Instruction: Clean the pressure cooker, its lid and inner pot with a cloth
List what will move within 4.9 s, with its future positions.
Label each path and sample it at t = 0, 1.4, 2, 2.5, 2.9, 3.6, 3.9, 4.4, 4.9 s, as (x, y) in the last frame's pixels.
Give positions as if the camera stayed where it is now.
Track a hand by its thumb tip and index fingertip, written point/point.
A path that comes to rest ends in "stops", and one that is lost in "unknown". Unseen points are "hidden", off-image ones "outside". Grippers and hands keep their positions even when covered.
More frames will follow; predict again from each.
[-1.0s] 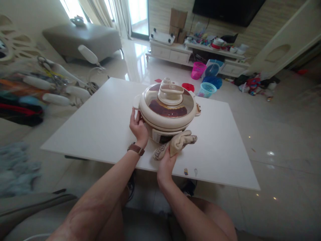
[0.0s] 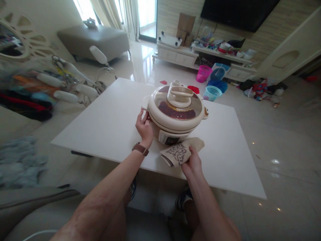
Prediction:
beige patterned cloth: (182, 151) (203, 113) (204, 118) (195, 136) (194, 137) (184, 129) (183, 134) (188, 143) (174, 147)
right hand: (189, 146)/(188, 144) (192, 126)/(198, 116) (194, 131)/(198, 124) (195, 133)/(195, 130) (188, 139)/(190, 135) (168, 150)/(166, 137) (173, 157)/(168, 145) (188, 140)/(188, 137) (187, 145)/(188, 142)

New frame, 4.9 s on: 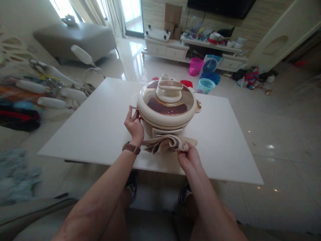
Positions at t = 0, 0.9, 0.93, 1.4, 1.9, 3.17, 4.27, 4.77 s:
beige patterned cloth: (170, 144) (196, 124) (197, 124) (200, 121) (194, 133) (194, 136) (184, 134) (181, 137)
left hand: (140, 119)/(128, 105) (147, 127)/(140, 118) (148, 128)/(141, 118) (165, 133)/(144, 119) (167, 136)/(138, 110) (157, 133)/(134, 106) (151, 124)/(141, 113) (150, 124)/(143, 112)
right hand: (182, 141)/(183, 137) (197, 120)/(196, 117) (197, 120)/(197, 117) (200, 119)/(199, 112) (197, 130)/(195, 124) (197, 134)/(195, 127) (191, 129)/(189, 123) (190, 133)/(187, 126)

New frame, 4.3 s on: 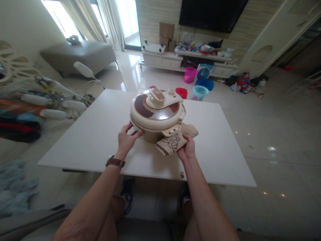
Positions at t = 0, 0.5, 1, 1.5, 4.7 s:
cream pressure cooker: (157, 114) (160, 115) (174, 119) (171, 116) (171, 117)
beige patterned cloth: (176, 140) (173, 143) (181, 151) (167, 146) (145, 122)
left hand: (144, 132)/(135, 122) (144, 131)/(137, 120) (154, 132)/(149, 120) (147, 123)/(145, 124) (144, 126)/(147, 122)
right hand: (182, 135)/(180, 129) (181, 139)/(178, 132) (188, 149)/(186, 140) (173, 146)/(173, 139) (181, 142)/(183, 140)

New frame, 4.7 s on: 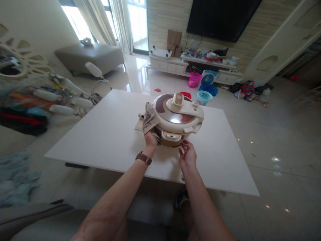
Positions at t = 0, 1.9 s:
beige patterned cloth: (149, 122) (157, 136)
left hand: (149, 126)/(152, 122) (173, 141)/(169, 135)
right hand: (184, 144)/(186, 142) (201, 136)/(200, 129)

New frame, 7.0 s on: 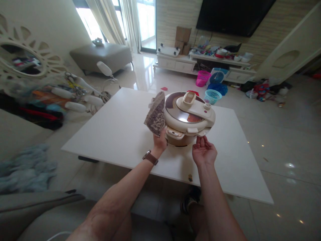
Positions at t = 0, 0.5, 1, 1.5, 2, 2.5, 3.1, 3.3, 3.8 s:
beige patterned cloth: (156, 115) (183, 120) (161, 113) (155, 128) (151, 118) (142, 115) (162, 126) (171, 130) (260, 127)
left hand: (164, 127)/(165, 125) (186, 136)/(193, 126) (156, 117)/(157, 113) (155, 130)/(159, 125) (151, 123)/(154, 117) (133, 118)/(140, 111) (143, 118)/(154, 118) (151, 123)/(162, 125) (156, 121)/(157, 124)

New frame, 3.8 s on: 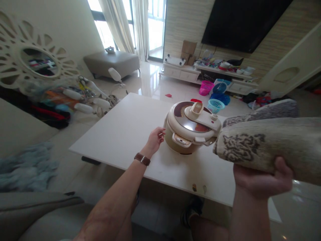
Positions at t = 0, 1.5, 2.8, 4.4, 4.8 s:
beige patterned cloth: (268, 142) (211, 125) (208, 153) (184, 156) (178, 157)
left hand: (165, 128)/(165, 131) (162, 135)/(165, 137) (165, 137)/(167, 138) (157, 132)/(157, 130) (152, 132)/(151, 129)
right hand: (270, 156)/(269, 135) (202, 138)/(210, 125) (201, 154)/(202, 151) (176, 155)/(176, 151) (180, 155)/(182, 151)

